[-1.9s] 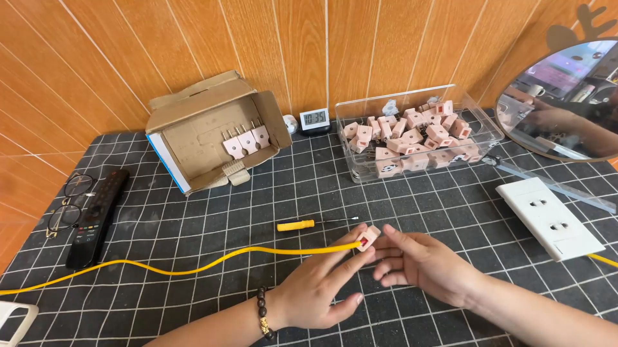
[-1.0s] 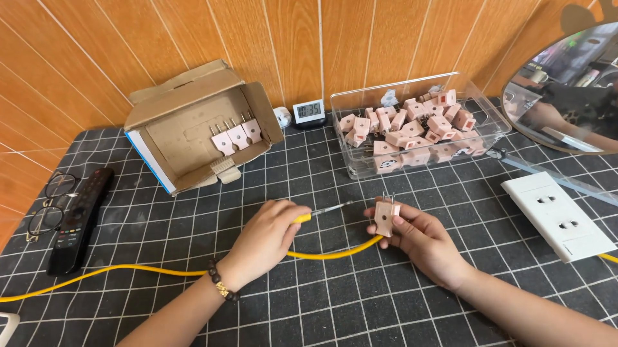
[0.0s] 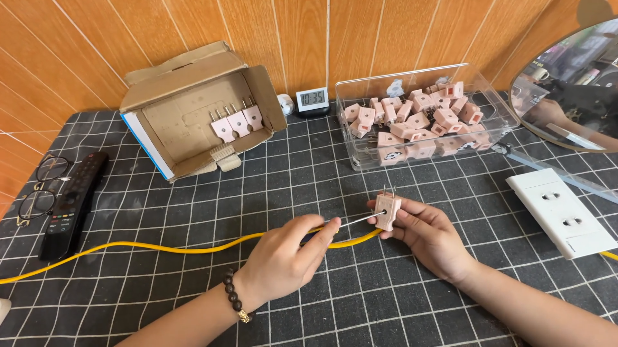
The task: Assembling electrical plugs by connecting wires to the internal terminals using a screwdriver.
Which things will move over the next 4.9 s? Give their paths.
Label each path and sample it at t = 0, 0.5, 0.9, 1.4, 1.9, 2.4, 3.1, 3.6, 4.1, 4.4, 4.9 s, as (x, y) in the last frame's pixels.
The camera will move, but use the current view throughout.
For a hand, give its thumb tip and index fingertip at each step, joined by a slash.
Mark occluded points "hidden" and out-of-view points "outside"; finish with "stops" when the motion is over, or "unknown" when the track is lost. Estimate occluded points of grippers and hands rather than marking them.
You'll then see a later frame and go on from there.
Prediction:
pink plug body: (386, 212) (389, 213) (389, 214) (385, 221) (387, 221) (390, 218) (389, 220) (389, 220) (389, 222) (394, 222) (401, 223)
left hand: (324, 239)/(336, 221) (326, 238)/(336, 217) (321, 236)/(335, 217) (312, 230)/(322, 216) (316, 234)/(320, 219) (319, 239)/(331, 224) (323, 238)/(330, 221) (319, 234)/(326, 221) (317, 234)/(324, 220) (319, 237)/(324, 228) (330, 242)/(336, 224)
right hand: (398, 213)/(376, 200) (396, 216)/(381, 199) (395, 218)/(382, 199) (390, 225)/(380, 204) (391, 225)/(382, 208) (393, 221)/(384, 209) (392, 222)/(385, 210) (391, 223)/(385, 211) (389, 224)/(386, 210) (393, 218)/(397, 211) (397, 210)/(380, 204)

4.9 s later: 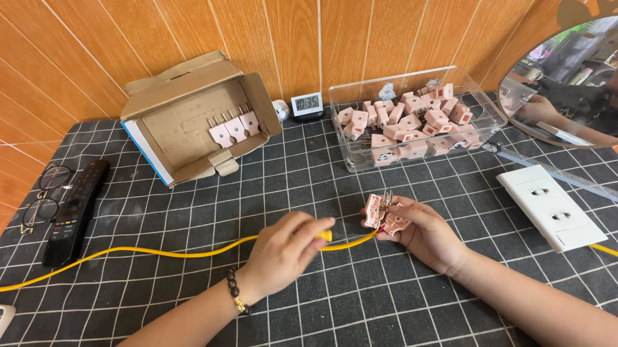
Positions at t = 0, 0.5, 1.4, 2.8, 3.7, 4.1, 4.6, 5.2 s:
yellow-handled screwdriver: (326, 235) (329, 275) (328, 275) (325, 228) (332, 237) (334, 243) (323, 231) (328, 238)
pink plug body: (395, 222) (400, 218) (394, 210) (424, 198) stops
pink plug cover half: (374, 211) (381, 210) hidden (403, 196) stops
metal plug prong: hidden (382, 202) (381, 207) (387, 214) (387, 215) (386, 215) stops
left hand: (325, 241)/(331, 223) (334, 256)/(328, 253) (331, 256)/(327, 252) (320, 234)/(325, 222) (321, 251)/(334, 238) (332, 254)/(332, 232) (318, 235)/(324, 223) (314, 247)/(331, 242)
right hand: (391, 208)/(374, 203) (399, 198)/(374, 200) (380, 224)/(384, 192) (396, 214)/(390, 210) (389, 216)/(386, 215) (391, 215)/(386, 213) (393, 218)/(384, 216) (389, 223)/(383, 221)

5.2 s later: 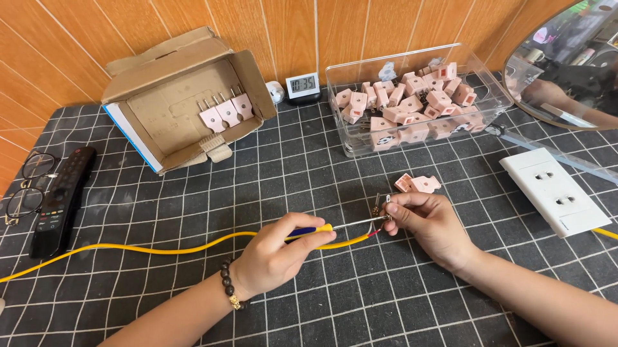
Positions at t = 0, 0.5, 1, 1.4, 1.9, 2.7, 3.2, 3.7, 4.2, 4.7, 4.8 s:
yellow-handled screwdriver: (327, 227) (327, 222) (321, 226) (319, 223) (330, 256) (330, 261) (332, 271) (331, 246) (318, 219) (326, 222) (323, 230)
metal plug prong: (387, 207) (387, 206) (385, 208) (383, 206) (383, 206) (360, 207) stops
left hand: (312, 237)/(330, 231) (316, 230)/(329, 218) (313, 225)/(319, 211) (311, 222)/(318, 209) (323, 254)/(323, 245) (336, 259)/(326, 249) (340, 263)/(327, 255) (336, 256)/(335, 235) (320, 222)/(322, 209) (311, 227)/(329, 216) (316, 233)/(324, 223)

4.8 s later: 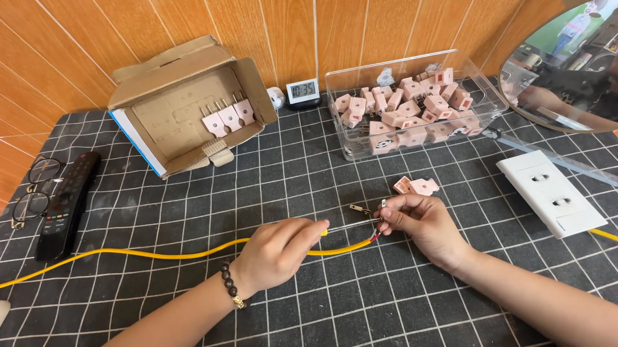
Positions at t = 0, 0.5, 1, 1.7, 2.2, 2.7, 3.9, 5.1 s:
yellow-handled screwdriver: (323, 231) (322, 230) (321, 225) (328, 267) (324, 261) (310, 233) (309, 232) (333, 295)
pink plug body: (424, 187) (424, 187) (424, 187) (424, 187) (424, 187) (424, 187) (426, 187) (362, 276)
metal plug prong: (380, 213) (380, 213) (380, 211) (382, 208) (382, 210) (377, 213) (311, 210) (354, 269)
left hand: (316, 235)/(324, 225) (313, 233)/(318, 216) (322, 236)/(320, 214) (338, 266)/(330, 248) (336, 251)/(322, 246) (311, 220)/(314, 204) (298, 214)/(300, 213) (341, 263)/(348, 256)
right hand: (384, 213)/(381, 212) (384, 213)/(380, 214) (384, 212)/(380, 210) (388, 209)/(384, 205) (391, 203)/(387, 206) (381, 210)/(377, 211) (431, 197)/(418, 193) (353, 282)/(368, 299)

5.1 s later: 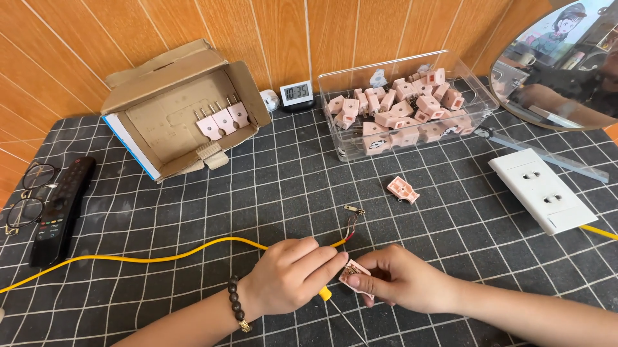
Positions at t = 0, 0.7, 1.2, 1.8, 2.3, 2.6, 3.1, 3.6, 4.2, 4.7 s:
yellow-handled screwdriver: (326, 295) (328, 296) (331, 300) (301, 227) (323, 222) (327, 237) (325, 238) (333, 246) (333, 241) (331, 240)
pink plug body: (356, 276) (357, 269) (361, 267) (385, 207) (385, 207) (384, 209) stops
metal plug prong: (348, 269) (350, 267) (351, 265) (380, 198) (380, 199) (379, 200) (376, 203) stops
left hand: (334, 263)/(341, 256) (331, 262)/(341, 252) (338, 266)/(345, 254) (316, 230)/(306, 197) (314, 236)/(322, 220) (317, 246)/(325, 230) (314, 243)/(322, 231) (335, 256)/(336, 247) (334, 254)/(339, 243) (333, 258)/(329, 228)
right hand: (347, 281)/(363, 298) (344, 284)/(365, 290) (345, 276)/(373, 289) (376, 207)/(386, 229) (376, 208)/(390, 232) (375, 209)/(366, 213) (374, 214)/(366, 215) (377, 217)/(371, 211) (375, 216)/(373, 220) (373, 217)/(372, 220)

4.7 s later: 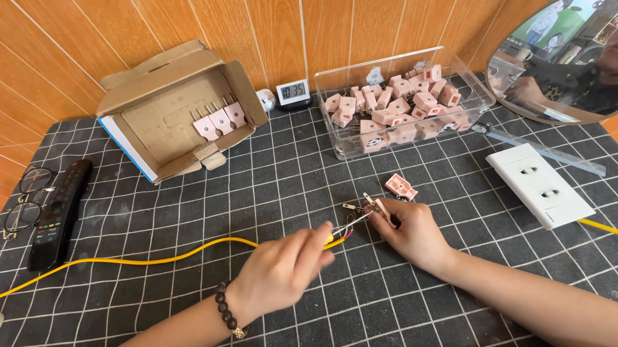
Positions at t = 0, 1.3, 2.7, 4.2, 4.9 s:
yellow-handled screwdriver: (328, 238) (344, 253) (321, 271) (336, 283) (320, 278)
pink plug body: (380, 210) (385, 205) (377, 242) (376, 221) (371, 230)
metal plug prong: (351, 207) (352, 208) (340, 261) hidden hidden
metal plug prong: (370, 201) (380, 190) (365, 221) (372, 205) (365, 214)
left hand: (330, 256)/(327, 226) (339, 262)/(340, 255) (332, 261)/(343, 248) (339, 269)/(341, 273) (338, 265)/(340, 259)
right hand: (371, 214)/(370, 218) (382, 197)/(362, 207) (371, 224)/(348, 248) (370, 215)/(364, 233) (364, 226)/(357, 242)

